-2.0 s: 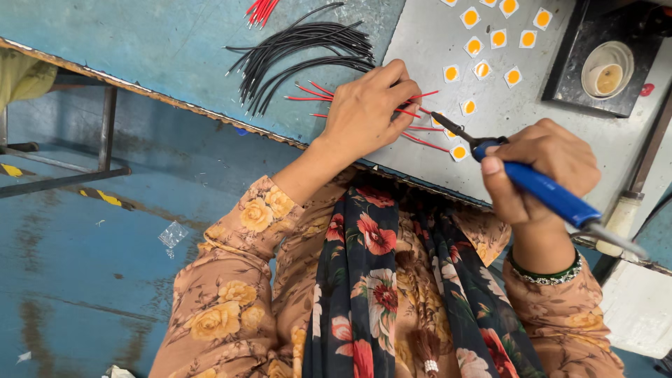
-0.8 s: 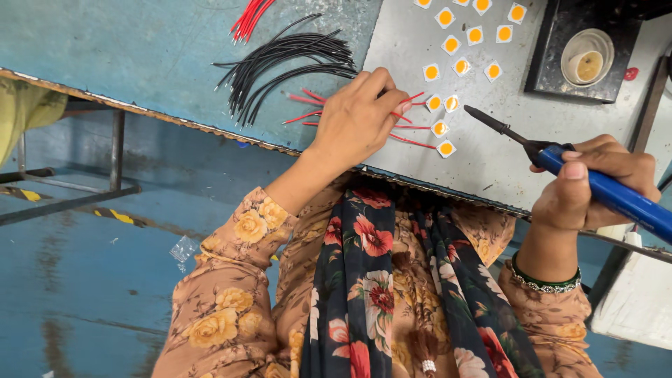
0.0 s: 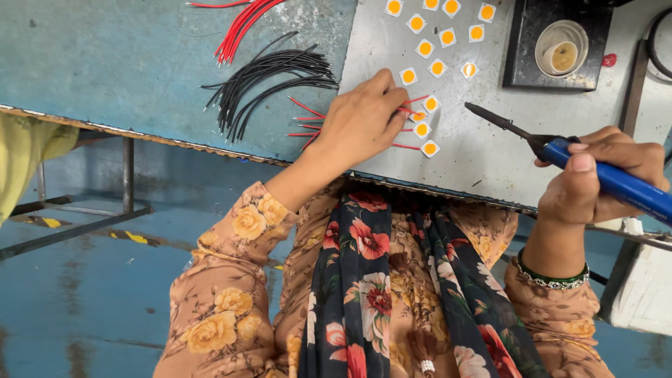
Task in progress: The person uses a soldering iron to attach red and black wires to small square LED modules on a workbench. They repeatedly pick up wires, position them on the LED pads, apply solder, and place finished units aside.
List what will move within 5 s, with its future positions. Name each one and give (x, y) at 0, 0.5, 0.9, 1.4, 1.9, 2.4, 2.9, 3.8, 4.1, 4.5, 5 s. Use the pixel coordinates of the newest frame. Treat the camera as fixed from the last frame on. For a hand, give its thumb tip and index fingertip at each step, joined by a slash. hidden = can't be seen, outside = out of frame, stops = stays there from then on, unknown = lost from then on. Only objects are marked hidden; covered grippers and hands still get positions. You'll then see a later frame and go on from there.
blue soldering iron: (578, 163) (581, 163) (575, 156) (562, 147) (550, 139) (540, 144) (532, 144) (527, 140) (528, 138) (524, 140) (518, 140)
red wire: (413, 100) (428, 82) (405, 64) (401, 94) (402, 104) (405, 102) stops
left hand: (403, 114)/(401, 105) (415, 91)/(415, 83) (401, 74)/(413, 49) (403, 100)/(398, 85) (403, 111)/(406, 101) (396, 106)/(405, 99) (399, 105)/(406, 98) (396, 107)/(405, 97) stops
right hand: (581, 154)/(601, 154) (592, 157)/(611, 156) (587, 152)/(608, 153) (560, 143)/(580, 137) (541, 131)/(564, 128) (518, 135)/(535, 129) (508, 133)/(523, 128) (507, 134)/(525, 126) (508, 133)/(524, 124) (503, 134)/(519, 125) (496, 133)/(507, 128)

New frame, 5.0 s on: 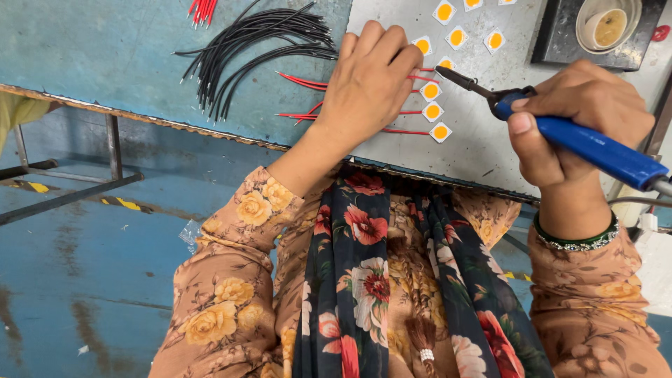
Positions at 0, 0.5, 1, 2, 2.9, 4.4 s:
blue soldering iron: (544, 123) (536, 127) (549, 121) (589, 111) (561, 77) (526, 69)
red wire: (418, 69) (419, 70) (419, 69) (383, 78) stops
red wire: (415, 78) (416, 77) (416, 77) (384, 48) (403, 33) (404, 34)
left hand: (407, 77)/(414, 62) (408, 78)/(415, 63) (410, 78)/(413, 63) (399, 54)/(397, 42) (387, 35)/(402, 20) (389, 35)/(405, 13)
right hand: (519, 114)/(532, 108) (504, 112)/(521, 109) (526, 111)/(538, 102) (569, 103)/(589, 92) (535, 67)/(550, 61) (497, 57)/(511, 56)

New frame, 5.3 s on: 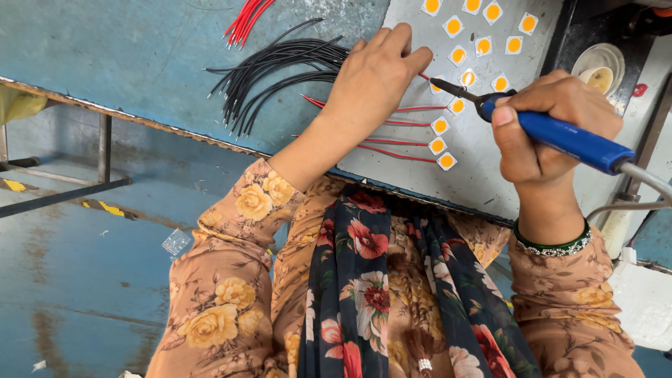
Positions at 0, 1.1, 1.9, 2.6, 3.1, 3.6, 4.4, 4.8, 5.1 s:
blue soldering iron: (525, 121) (527, 118) (598, 133) (551, 182) (540, 180) (536, 173) (546, 189) (592, 201) (613, 226)
red wire: (403, 110) (403, 110) (403, 110) (425, 107) (435, 107) (437, 107) (433, 105) (430, 106) (390, 111)
red wire: (422, 75) (421, 74) (420, 76) (357, 82) stops
left hand: (406, 71)/(419, 59) (408, 70)/(414, 62) (408, 69)/(411, 66) (424, 116)/(426, 96) (421, 109)/(425, 103) (419, 109)/(423, 103) (417, 111)/(420, 101) (421, 109)/(424, 100) (372, 162)/(379, 71)
right hand: (501, 105)/(513, 107) (505, 100)/(519, 104) (616, 128)/(626, 119) (535, 167)/(551, 166) (519, 160)/(534, 164) (511, 156)/(523, 156) (526, 177)/(542, 171) (600, 201)/(607, 198) (630, 240)/(634, 230)

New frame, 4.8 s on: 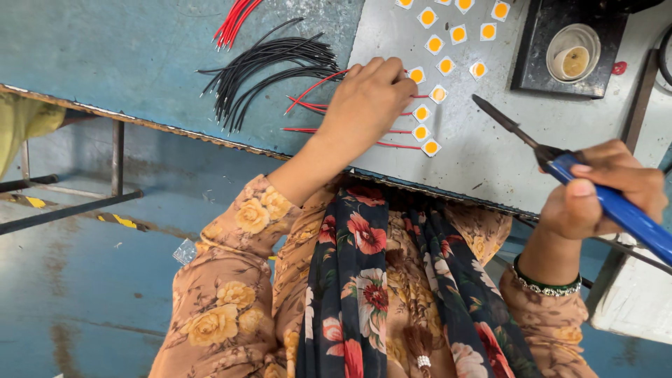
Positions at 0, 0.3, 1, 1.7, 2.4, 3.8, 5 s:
blue soldering iron: (583, 178) (609, 205) (606, 225) (611, 216) (622, 243) (631, 236) (647, 239)
square LED module with red wire: (430, 147) (430, 147) (409, 108) (408, 90) (421, 121) hidden hidden
bunch of red-wired LED modules: hidden (403, 117) (390, 100) (385, 82) (382, 99) outside outside
square LED module: (438, 93) (438, 93) (409, 94) hidden hidden hidden hidden
square LED module: (416, 76) (416, 76) (401, 96) hidden hidden hidden hidden
red wire: (416, 97) (376, 102) (378, 100) hidden hidden hidden hidden
red wire: (339, 73) (339, 73) (376, 103) hidden hidden hidden hidden
left hand: (408, 101)/(410, 92) (363, 154)/(362, 63) (354, 108)/(354, 90) (352, 88)/(345, 85) (353, 120)/(343, 107) outside (232, 134)/(211, 112)
right hand: (590, 177)/(599, 174) (627, 217)/(631, 208) (627, 242)/(615, 234) (638, 236)/(623, 227) (646, 260)/(650, 252) (658, 249)/(657, 249) outside/(670, 230)

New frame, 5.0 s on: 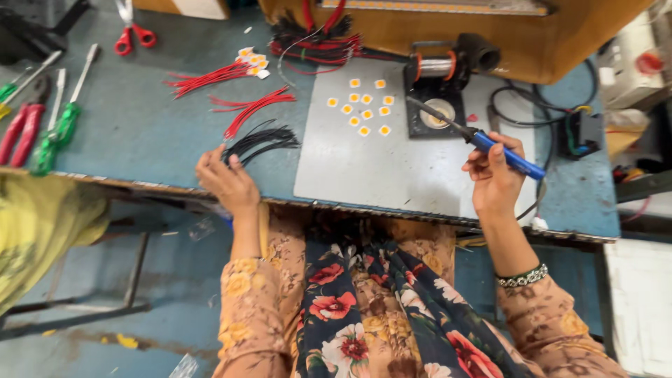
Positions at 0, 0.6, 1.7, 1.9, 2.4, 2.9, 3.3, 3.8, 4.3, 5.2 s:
blue soldering iron: (485, 143) (476, 159) (485, 165) (485, 165) (482, 160) (483, 154) (495, 150) (501, 142) (488, 144) (486, 147)
left hand: (235, 154)/(222, 145) (234, 152)/(220, 143) (238, 148)/(225, 139) (239, 148)/(224, 138) (239, 144)/(226, 136) (245, 140)/(230, 130) (259, 124)/(238, 111) (313, 95)/(298, 79) (362, 66)/(372, 56) (346, 81)/(357, 68)
right hand: (500, 146)/(495, 137) (492, 161)/(484, 151) (498, 168)/(492, 158) (499, 167)/(494, 157) (498, 167)/(491, 159) (498, 162)/(491, 156) (514, 157)/(502, 152) (521, 152)/(508, 149) (510, 151)/(499, 146) (504, 151)/(495, 147)

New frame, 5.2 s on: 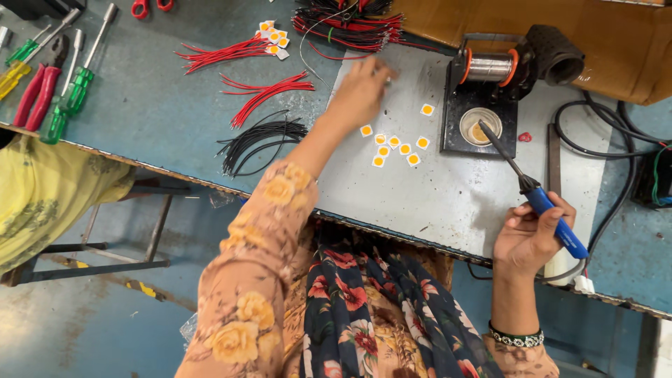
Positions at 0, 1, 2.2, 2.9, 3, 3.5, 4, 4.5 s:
blue soldering iron: (539, 200) (515, 198) (541, 181) (540, 190) (546, 191) (575, 207) (613, 228) (664, 256)
square LED module: (413, 159) (413, 159) (413, 159) (399, 156) (409, 162) stops
bundle of black wires: (259, 135) (259, 135) (259, 135) (259, 135) (259, 135) (259, 135) (295, 125) (279, 140)
bundle of red wires: (266, 93) (266, 93) (266, 93) (266, 93) (266, 93) (266, 93) (266, 93) (291, 92)
left hand: (381, 93)/(395, 79) (378, 121)/(388, 112) (391, 119)/(406, 113) (376, 150)/(396, 139) (367, 143)/(385, 128) (292, 151)/(264, 101) (287, 132)/(288, 117) (298, 95)/(293, 78)
right hand: (561, 214)/(550, 200) (541, 213)/(528, 203) (567, 193)/(551, 186) (569, 204)/(551, 196) (570, 206)/(556, 195) (625, 222)/(608, 223) (650, 220)/(634, 216) (670, 261)/outside

